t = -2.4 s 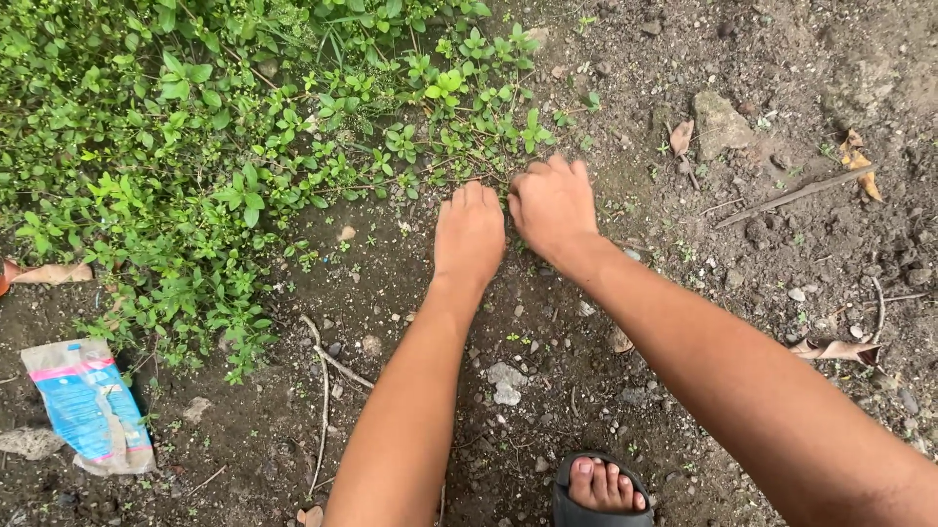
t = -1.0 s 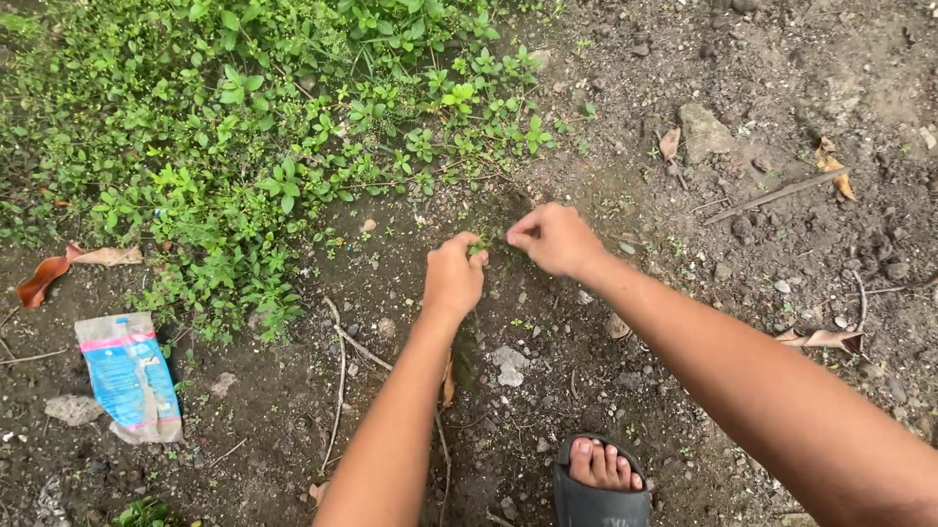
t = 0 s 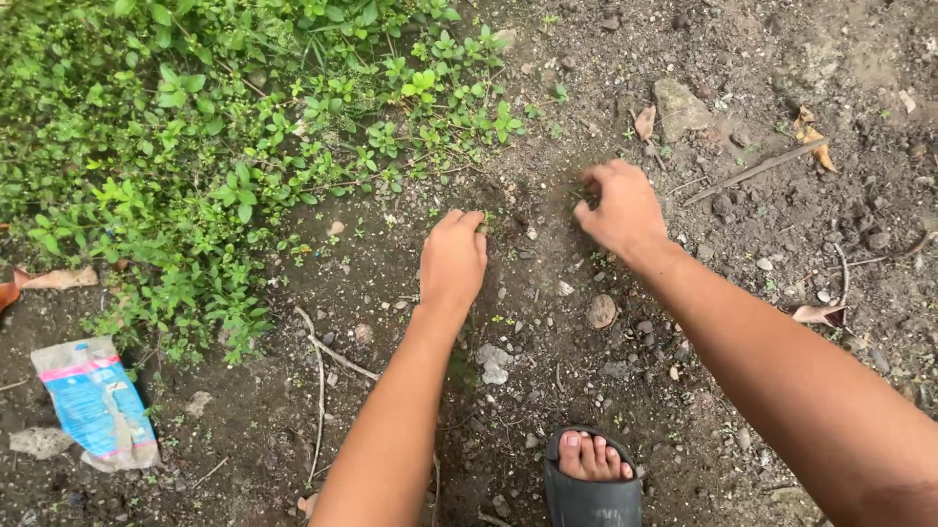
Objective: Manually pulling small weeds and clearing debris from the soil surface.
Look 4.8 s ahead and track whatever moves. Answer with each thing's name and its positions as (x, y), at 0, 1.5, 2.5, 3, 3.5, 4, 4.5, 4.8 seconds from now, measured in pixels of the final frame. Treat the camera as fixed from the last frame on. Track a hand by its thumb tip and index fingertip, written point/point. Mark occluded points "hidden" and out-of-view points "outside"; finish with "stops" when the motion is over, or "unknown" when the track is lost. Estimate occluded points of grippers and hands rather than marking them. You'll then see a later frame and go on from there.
small weed bunch with a thin trailing stem: (484, 225) (526, 234) (448, 243) (397, 265) (366, 270) (345, 292) (221, 465) outside
left hand: (479, 230)/(479, 217) (524, 241)/(521, 230) (453, 234)/(446, 222) (410, 258)/(397, 259) (372, 270)/(364, 258) (350, 293)/(346, 285) (209, 479)/(203, 449) outside
right hand: (581, 201)/(585, 184) (578, 227)/(578, 224) (556, 204)/(557, 206) (484, 226)/(485, 224) (417, 207)/(415, 198) (378, 234)/(381, 228) (329, 399)/(334, 389) (175, 516)/(183, 497)

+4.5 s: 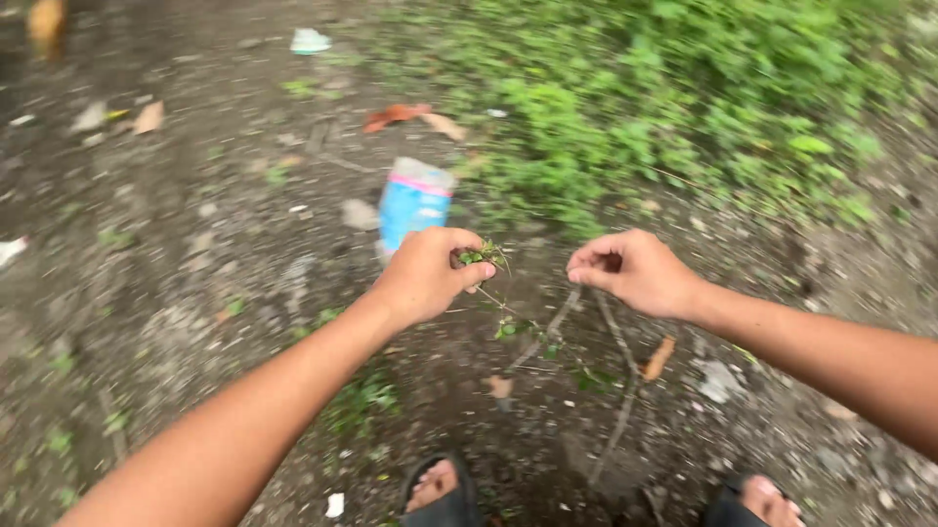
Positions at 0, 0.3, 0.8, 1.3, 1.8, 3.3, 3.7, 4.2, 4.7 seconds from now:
small weed bunch with a thin trailing stem: (491, 271) (354, 300) (268, 323) hidden hidden hidden hidden hidden hidden
handful of small-leaved weed sprigs: hidden hidden hidden hidden hidden hidden (770, 95) (802, 106) (840, 129)
left hand: (491, 272)/(483, 253) (352, 298)/(346, 283) (250, 314)/(238, 299) (320, 268)/(322, 259) (427, 280)/(424, 278) (709, 175)/(708, 172) (729, 178)/(730, 174) (738, 181)/(736, 179) (743, 196)/(745, 193)
right hand: (574, 275)/(571, 273) (445, 285)/(448, 279) (290, 305)/(296, 301) (366, 277)/(370, 264) (523, 282)/(523, 277) (756, 135)/(780, 130) (751, 128)/(758, 121) (787, 131)/(797, 134) (821, 165)/(817, 160)

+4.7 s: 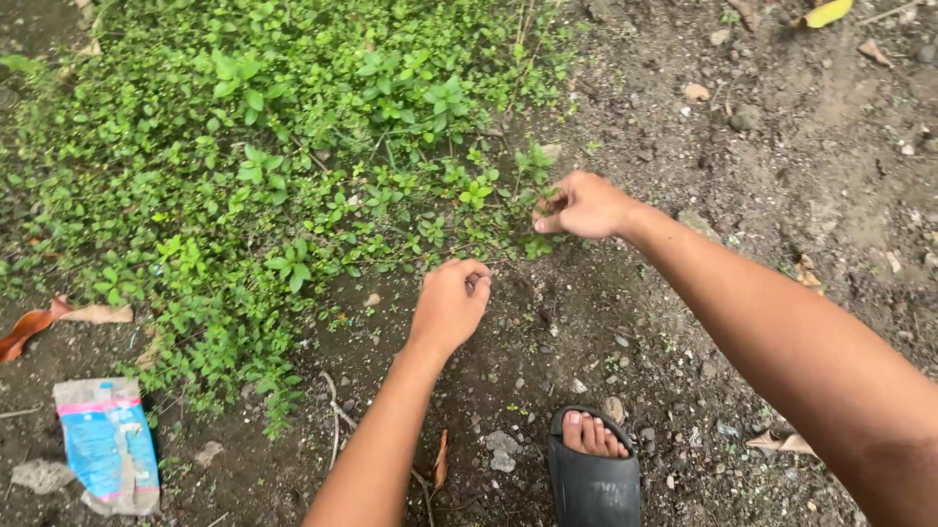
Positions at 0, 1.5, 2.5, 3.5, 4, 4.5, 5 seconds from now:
handful of small-leaved weed sprigs: (539, 193) (474, 205) (457, 200) (411, 214) (430, 209) (415, 214) (415, 231)
left hand: (484, 281)/(487, 276) (470, 249)/(463, 251) (493, 245)/(457, 218) (406, 251)/(400, 251) (446, 249)/(457, 226) (452, 253)/(461, 239) (453, 263)/(461, 246)
right hand: (537, 227)/(537, 220) (542, 262)/(539, 244) (539, 235)/(537, 230) (531, 240)/(531, 235) (542, 242)/(538, 234) (548, 237)/(546, 234) (548, 239)/(547, 237)

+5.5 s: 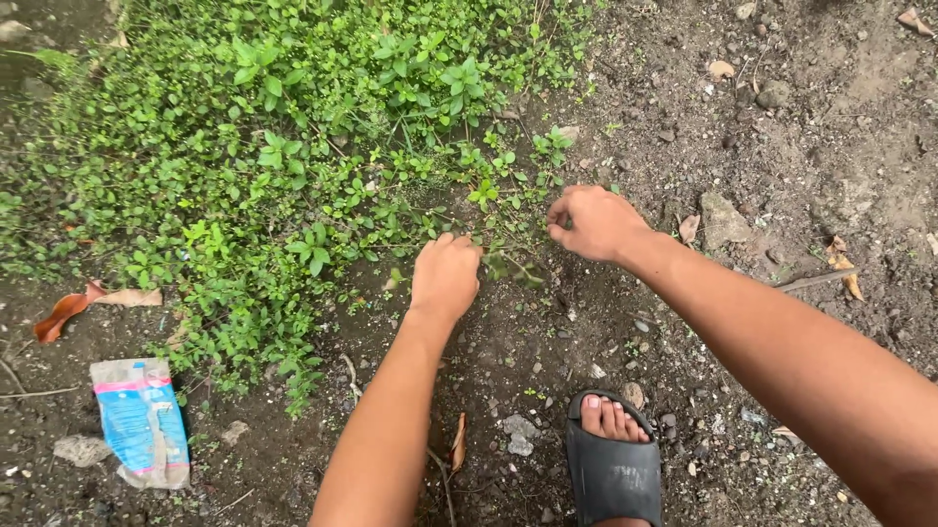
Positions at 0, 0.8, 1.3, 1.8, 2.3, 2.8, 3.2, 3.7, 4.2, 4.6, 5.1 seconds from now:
handful of small-leaved weed sprigs: (481, 256) (426, 215) (424, 217) (412, 213) (411, 217) (426, 247) (443, 267) (305, 298) outside outside outside
left hand: (466, 275)/(472, 264) (439, 246)/(454, 234) (435, 254)/(439, 245) (422, 255)/(425, 243) (430, 253)/(430, 245) (451, 272)/(462, 261) (434, 294)/(443, 277) (324, 309)/(302, 314) outside outside outside
right hand: (555, 230)/(554, 225) (536, 247)/(529, 243) (543, 238)/(538, 227) (530, 251)/(522, 227) (530, 255)/(524, 234) (541, 267)/(504, 230) (524, 267)/(495, 248) (434, 316)/(429, 309) (210, 417)/(218, 415) (101, 507)/(108, 500) (110, 511)/(109, 500)

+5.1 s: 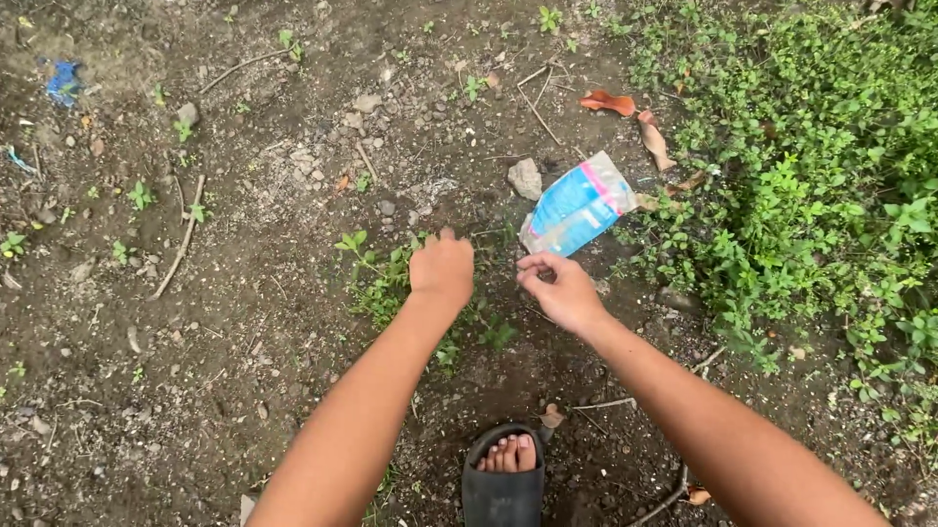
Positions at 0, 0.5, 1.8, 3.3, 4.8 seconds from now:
left hand: (456, 276)/(456, 259) (531, 260)/(530, 259) (933, 468)/(929, 462) outside (906, 518)/(936, 512)
right hand: (525, 277)/(520, 268) (560, 285)/(557, 282) outside outside outside

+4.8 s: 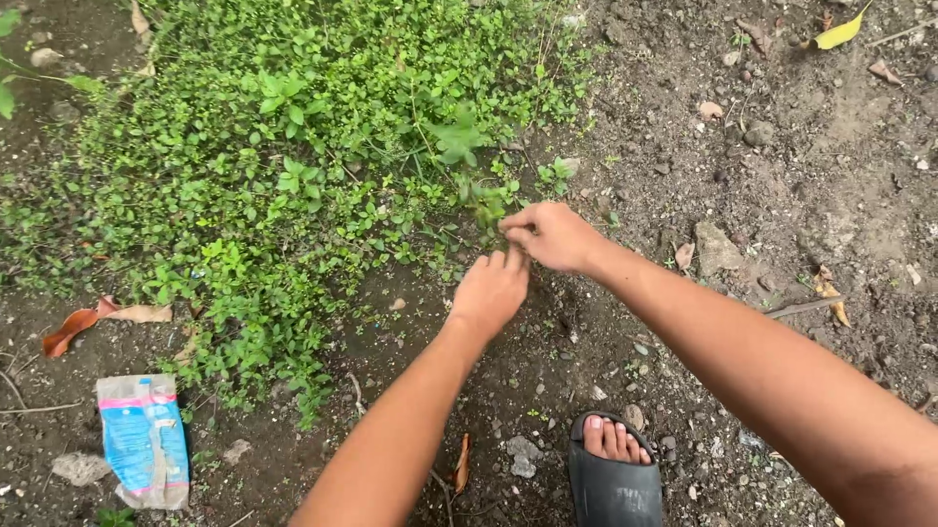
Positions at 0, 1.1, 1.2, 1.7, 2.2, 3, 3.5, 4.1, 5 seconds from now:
long branching weed with broad leaves: (469, 168) (430, 168) (435, 165) (425, 159) (423, 156) (413, 161) (409, 169) (413, 193) (417, 165)
left hand: (510, 285)/(518, 258) (496, 288)/(497, 290) (479, 290)/(480, 291) (480, 290)/(486, 269) (465, 261)/(470, 246) (465, 268)/(468, 265) (471, 279)/(470, 283) (441, 299)/(444, 300) (491, 237)/(494, 229)
right hand: (510, 236)/(502, 228) (552, 245)/(546, 240) (555, 248)/(549, 244) (544, 261)/(536, 241) (540, 270)/(533, 236) (526, 257)/(527, 238) (520, 245)/(532, 249) (534, 269)/(543, 271) (552, 242)/(563, 247)

